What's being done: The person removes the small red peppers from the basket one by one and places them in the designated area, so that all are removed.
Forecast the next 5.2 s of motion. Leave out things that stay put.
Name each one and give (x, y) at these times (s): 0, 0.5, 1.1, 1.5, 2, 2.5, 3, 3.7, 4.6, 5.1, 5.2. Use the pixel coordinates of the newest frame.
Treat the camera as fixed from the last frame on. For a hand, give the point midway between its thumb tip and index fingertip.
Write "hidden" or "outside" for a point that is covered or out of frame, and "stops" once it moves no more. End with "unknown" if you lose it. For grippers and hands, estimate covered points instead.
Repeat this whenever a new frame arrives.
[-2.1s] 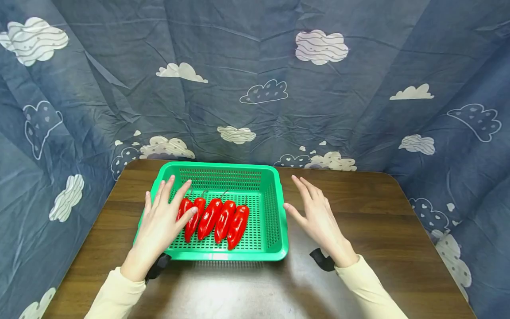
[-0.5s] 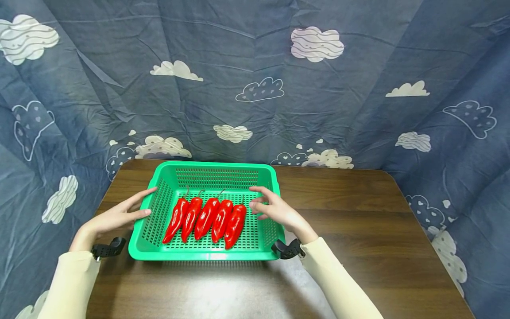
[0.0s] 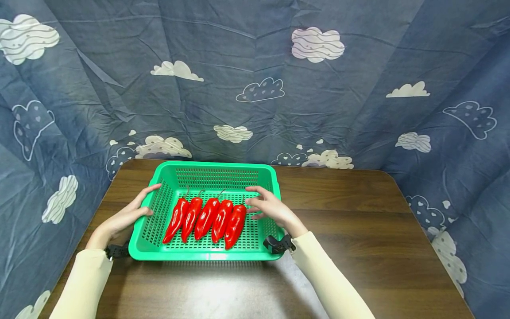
red pepper: (235, 226) (235, 226) (235, 226) (235, 227) (233, 226) (234, 215) (237, 207) (254, 199) (281, 196) (292, 198) (294, 199)
right hand: (253, 194) (247, 198) (242, 205) (239, 210) (238, 209) (240, 197) (244, 188) (259, 181) (288, 180) (299, 182) (301, 183)

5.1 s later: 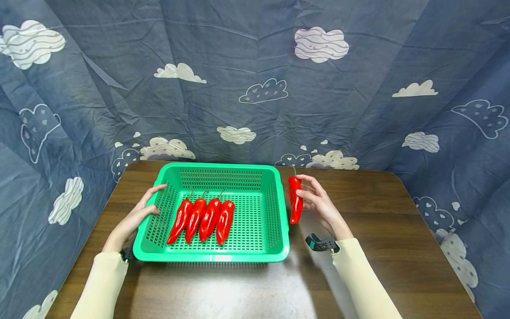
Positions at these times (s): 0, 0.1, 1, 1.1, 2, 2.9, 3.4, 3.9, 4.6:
red pepper: (296, 200) (298, 200) (305, 208) (305, 208) (302, 210) (301, 211) stops
right hand: (303, 183) (305, 184) (313, 194) (313, 194) (309, 195) (306, 196) (306, 197) (307, 197) (311, 187)

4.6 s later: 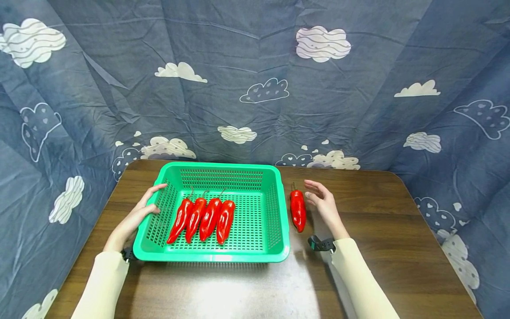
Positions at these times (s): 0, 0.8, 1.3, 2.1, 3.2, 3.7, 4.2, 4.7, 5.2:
red pepper: (225, 222) (225, 222) (225, 222) (225, 222) (225, 222) (225, 222) (224, 222) (224, 218) (225, 209)
right hand: (312, 187) (286, 180) (265, 182) (249, 185) (235, 199) (231, 205) (230, 206) (230, 201) (233, 192)

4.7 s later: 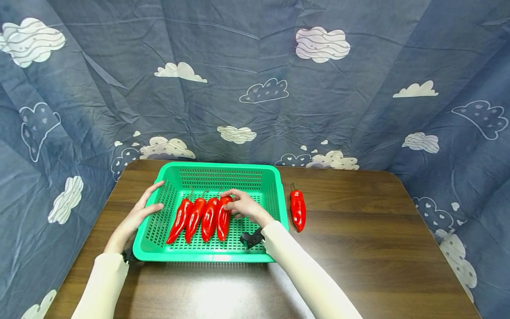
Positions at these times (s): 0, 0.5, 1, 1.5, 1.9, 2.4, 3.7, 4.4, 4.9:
red pepper: (224, 218) (225, 209) (235, 201) (247, 198) (261, 197) (276, 197) (310, 204) (313, 209) (312, 210)
right hand: (230, 201) (233, 192) (242, 184) (254, 181) (268, 180) (284, 181) (316, 189) (319, 194) (318, 195)

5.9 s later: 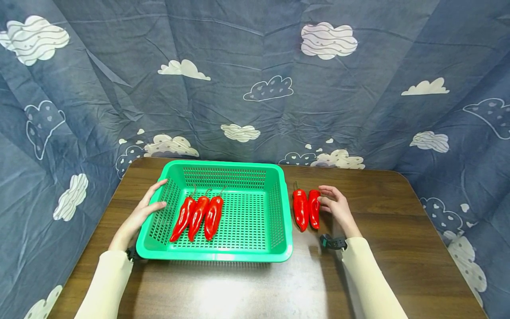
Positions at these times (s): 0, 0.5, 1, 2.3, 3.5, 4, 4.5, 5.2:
red pepper: (213, 217) (213, 217) (213, 217) (213, 217) (213, 217) (212, 218) (211, 218) (209, 207)
right hand: (326, 192) (321, 183) (303, 179) (252, 183) (229, 195) (221, 201) (222, 202) (223, 190)

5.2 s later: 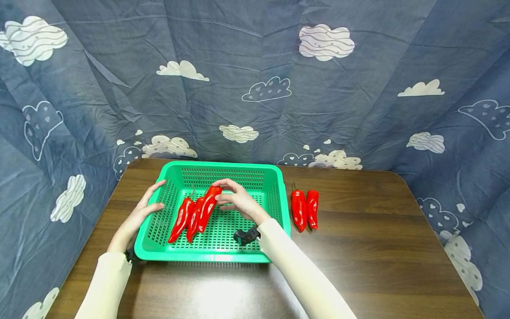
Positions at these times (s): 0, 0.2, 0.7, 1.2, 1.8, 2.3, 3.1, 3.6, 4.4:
red pepper: (208, 207) (211, 203) (222, 196) (237, 189) (261, 191) (279, 193) (308, 199) (319, 203) (325, 209)
right hand: (222, 191) (226, 186) (237, 178) (253, 171) (274, 172) (292, 175) (319, 180) (330, 186) (334, 194)

